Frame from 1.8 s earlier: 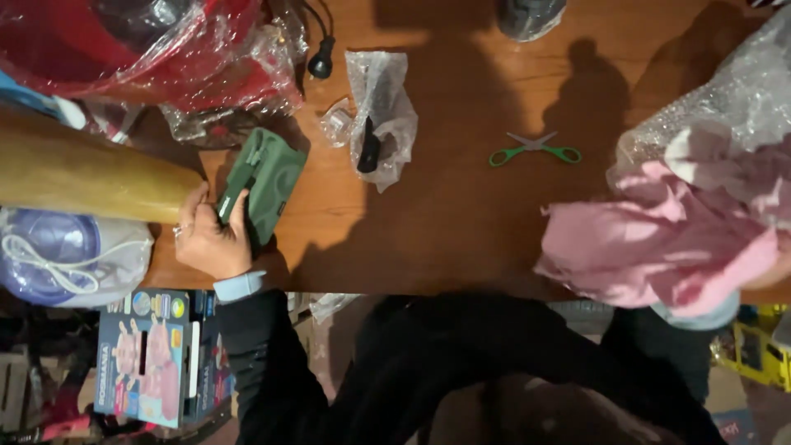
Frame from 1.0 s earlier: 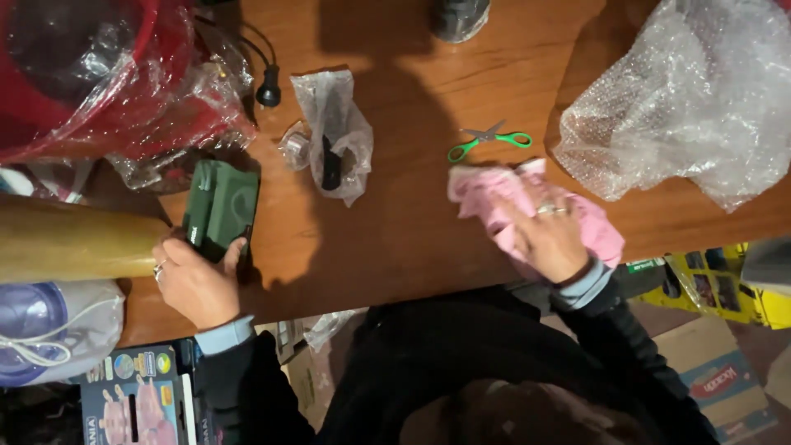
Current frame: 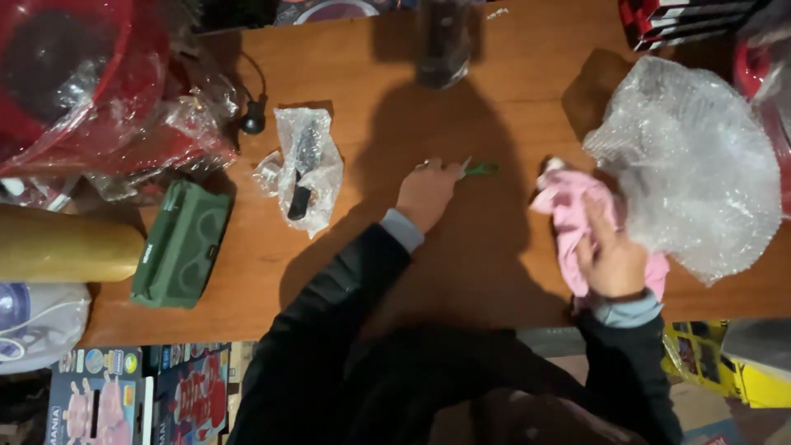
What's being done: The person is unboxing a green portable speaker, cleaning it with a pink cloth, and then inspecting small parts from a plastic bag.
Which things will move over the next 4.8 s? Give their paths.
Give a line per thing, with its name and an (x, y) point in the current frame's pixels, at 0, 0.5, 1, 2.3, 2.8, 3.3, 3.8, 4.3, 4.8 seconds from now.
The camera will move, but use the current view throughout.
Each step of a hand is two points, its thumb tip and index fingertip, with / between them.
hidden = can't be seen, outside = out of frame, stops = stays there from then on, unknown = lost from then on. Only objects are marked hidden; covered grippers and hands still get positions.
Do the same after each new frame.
pink cloth: (583, 222) (573, 230) (581, 219) (489, 245) (468, 85) (413, 56) (410, 198) (504, 290) (467, 257)
green-handled scissors: (473, 169) (559, 122) stops
dark plastic-wrapped jar: (444, 43) (446, 39) (503, 52) (623, 24) stops
small bubble wrap bag: (308, 167) (308, 167) (308, 167) (334, 141) (314, 159) (318, 146) (325, 135) (331, 139) (327, 145)
black pan handle: (302, 183) (302, 183) (302, 183) (340, 145) (323, 166) (327, 155) (329, 140) (332, 142) (327, 149)
left hand: (452, 177)/(450, 175) (495, 62)/(449, 34) (526, 66)/(492, 17) (335, 183)/(315, 148) (321, 196)/(297, 166) (314, 189)/(303, 167) (322, 174)/(312, 154) (325, 174)/(317, 156) (319, 180)/(314, 165)
right hand: (589, 234)/(593, 194) (562, 254)/(556, 223) (566, 252)/(564, 218) (480, 263)/(465, 226) (458, 86)/(463, 41) (399, 55)/(387, 51) (385, 232)/(363, 223) (505, 316)/(488, 296) (445, 274)/(429, 249)

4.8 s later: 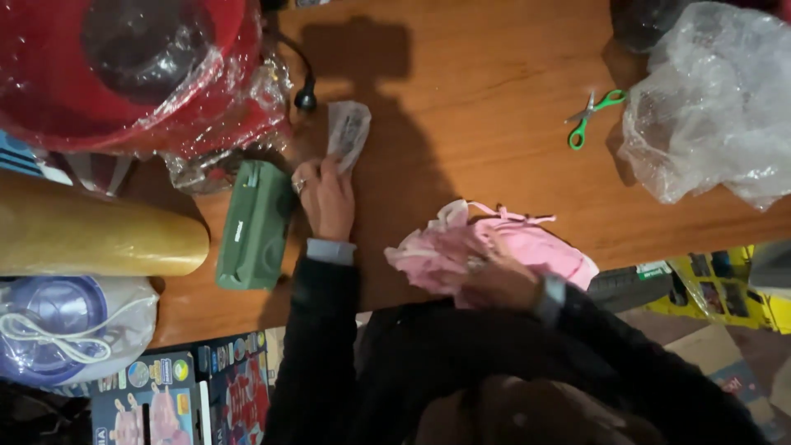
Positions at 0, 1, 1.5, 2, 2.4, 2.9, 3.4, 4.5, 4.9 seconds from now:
pink cloth: (492, 253) (455, 12) outside (446, 24) (353, 56) (308, 82) stops
small bubble wrap bag: (347, 136) (333, 113) (339, 119) (342, 123) (340, 119) (351, 153) (341, 140) stops
black pan handle: (346, 140) (335, 116) (341, 122) (343, 127) (341, 125) (348, 173) (349, 144) stops
small clear bag with metal ring: hidden hidden hidden hidden hidden (329, 175) (413, 189) (428, 189) (433, 186)
left hand: (340, 172)/(335, 157) (332, 170)/(324, 145) (338, 173)/(331, 149) (346, 175)/(339, 155) (349, 172)/(341, 155) (344, 179)/(320, 159) (417, 200)/(411, 184) (414, 187)/(407, 187) (420, 192)/(406, 188)
right hand: (467, 268)/(452, 244) (416, 3)/outside outside unknown

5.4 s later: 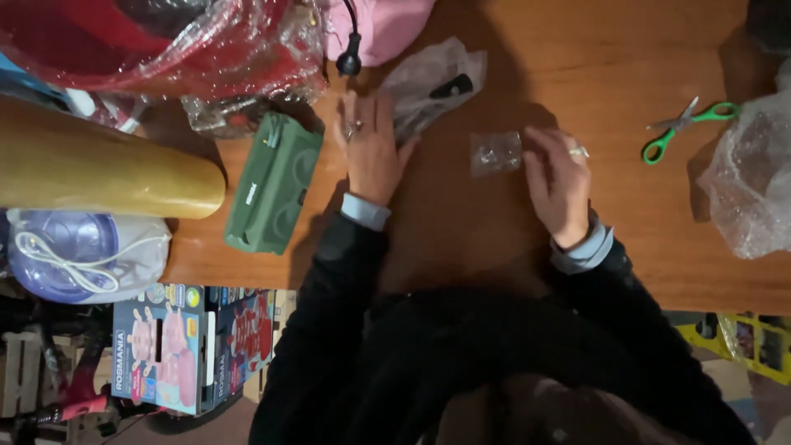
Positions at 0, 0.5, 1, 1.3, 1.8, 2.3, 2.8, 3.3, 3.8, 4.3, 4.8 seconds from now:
small bubble wrap bag: (426, 89) (479, 95) (481, 88) (487, 84) (487, 91) (496, 116) (494, 125) (493, 123) (479, 132) (491, 135) (477, 139)
black pan handle: (435, 96) (488, 106) (499, 99) (569, 91) (621, 81) (604, 82) (604, 66) stops
left hand: (417, 136)/(390, 97) (435, 141)/(440, 108) (438, 136)/(434, 91) (440, 132)/(431, 87) (432, 137)/(429, 91) (433, 141)/(422, 107) (444, 145)/(420, 114) (444, 148)/(430, 120) (445, 152)/(429, 124) (441, 144)/(428, 105) (421, 118)/(419, 113)
right hand: (535, 151)/(539, 128) (507, 101)/(507, 86) (524, 106)/(528, 86) (616, 102)/(627, 93) (672, 100)/(683, 94) (649, 108)/(656, 103) (560, 168)/(556, 165) (488, 149)/(470, 128) (471, 161)/(478, 162) (478, 161)/(477, 157) (468, 160)/(459, 136)

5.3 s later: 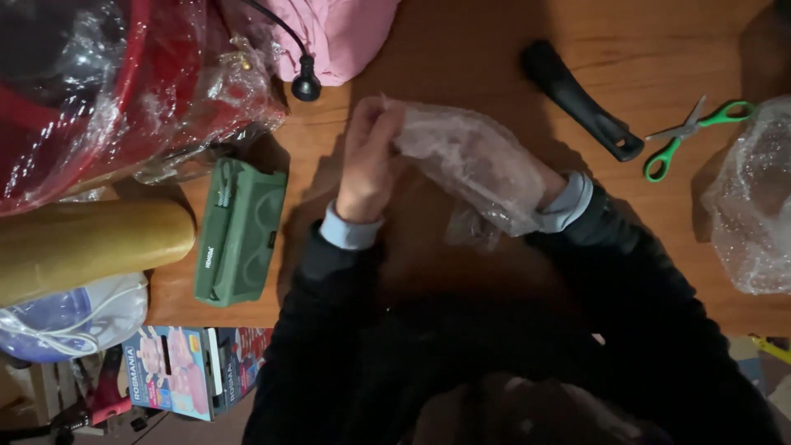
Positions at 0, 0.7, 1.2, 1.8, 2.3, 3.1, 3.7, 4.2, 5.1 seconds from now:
small bubble wrap bag: (467, 163) (377, 172) (350, 176) (397, 191) (408, 287) (538, 219) (499, 197) (462, 131) (435, 101)
small silver screw: hidden (516, 141) (510, 178) hidden hidden hidden hidden hidden hidden
tiny metal washer: hidden (527, 146) (518, 150) (501, 155) (488, 159) stops
left hand: (393, 113)/(394, 109) (293, 170)/(291, 170) (268, 182)/(263, 180) (313, 194)/(298, 188) (409, 201)/(423, 182) (469, 210)/(452, 153) (418, 158)/(419, 145) (411, 146)/(408, 139) (367, 67)/(366, 71)
right hand: (464, 168)/(438, 143) (556, 107)/(499, 110) (545, 136)/(491, 126) (563, 125)/(515, 109) (554, 115)/(520, 99) (520, 176)/(486, 142) (495, 153)/(492, 127) (516, 129)/(518, 125) (487, 216)/(487, 177)

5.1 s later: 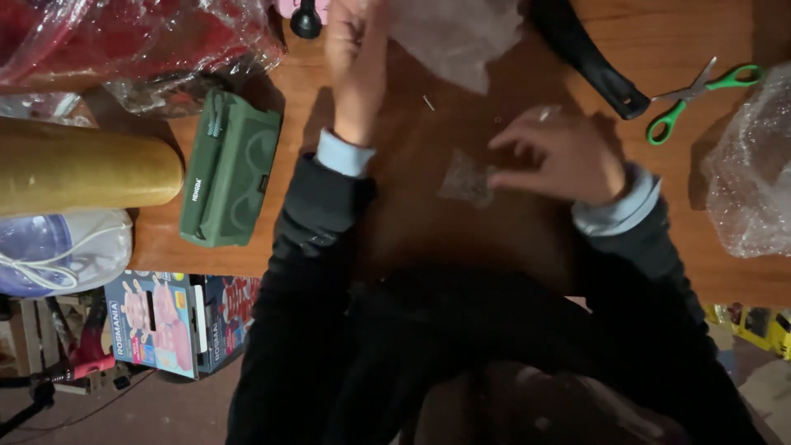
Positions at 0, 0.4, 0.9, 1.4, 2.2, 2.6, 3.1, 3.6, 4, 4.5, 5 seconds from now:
small bubble wrap bag: (455, 37) (455, 7) stops
small clear bag with metal ring: (468, 179) (484, 154) (493, 139) (488, 141) (485, 151) (481, 144) (488, 140) (491, 162) (489, 169) (500, 158) (495, 151)
left hand: (379, 10)/(377, 15) (431, 101)/(416, 67) (467, 147)/(473, 136) (476, 164)/(477, 136) (481, 174)/(482, 137) (462, 150)/(468, 129) (459, 150)/(466, 146) (476, 167)/(478, 143) (476, 161)/(472, 156) (473, 169)/(476, 159) (462, 177)/(463, 152)
right hand: (495, 181)/(498, 141) (494, 176)/(484, 145) (525, 140)/(500, 130) (521, 142)/(503, 132) (512, 149)/(504, 150) (503, 167)/(493, 152) (519, 147)/(509, 146) (511, 161)/(505, 152) (500, 173)/(502, 168) (499, 172)/(512, 165) (497, 173)/(511, 172)

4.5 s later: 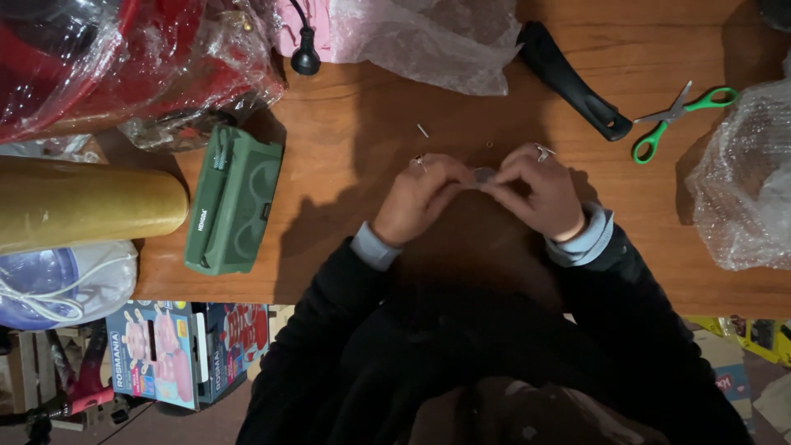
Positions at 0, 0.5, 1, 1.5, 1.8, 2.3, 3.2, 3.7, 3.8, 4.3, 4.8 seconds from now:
small clear bag with metal ring: (482, 177) (479, 170) (463, 168) (464, 172) (458, 185) (461, 186) (462, 183) (473, 164) (474, 163) (466, 170) (469, 168)
left hand: (463, 187)/(464, 177) (452, 195)/(451, 171) (443, 175)/(442, 166) (446, 182)/(441, 170) (456, 203)/(455, 170) (453, 197)/(454, 171) (456, 197)/(454, 166) (478, 188)/(463, 171) (476, 188)/(464, 173) (468, 197)/(463, 175) (457, 191)/(451, 176)
right hand: (488, 188)/(499, 182) (486, 190)/(499, 188) (499, 170)/(497, 137) (490, 181)/(488, 177) (484, 189)/(485, 180) (486, 186)/(485, 175) (487, 188)/(483, 175) (488, 185)/(487, 166) (487, 186)/(485, 167) (482, 189)/(479, 170) (522, 153)/(516, 134)

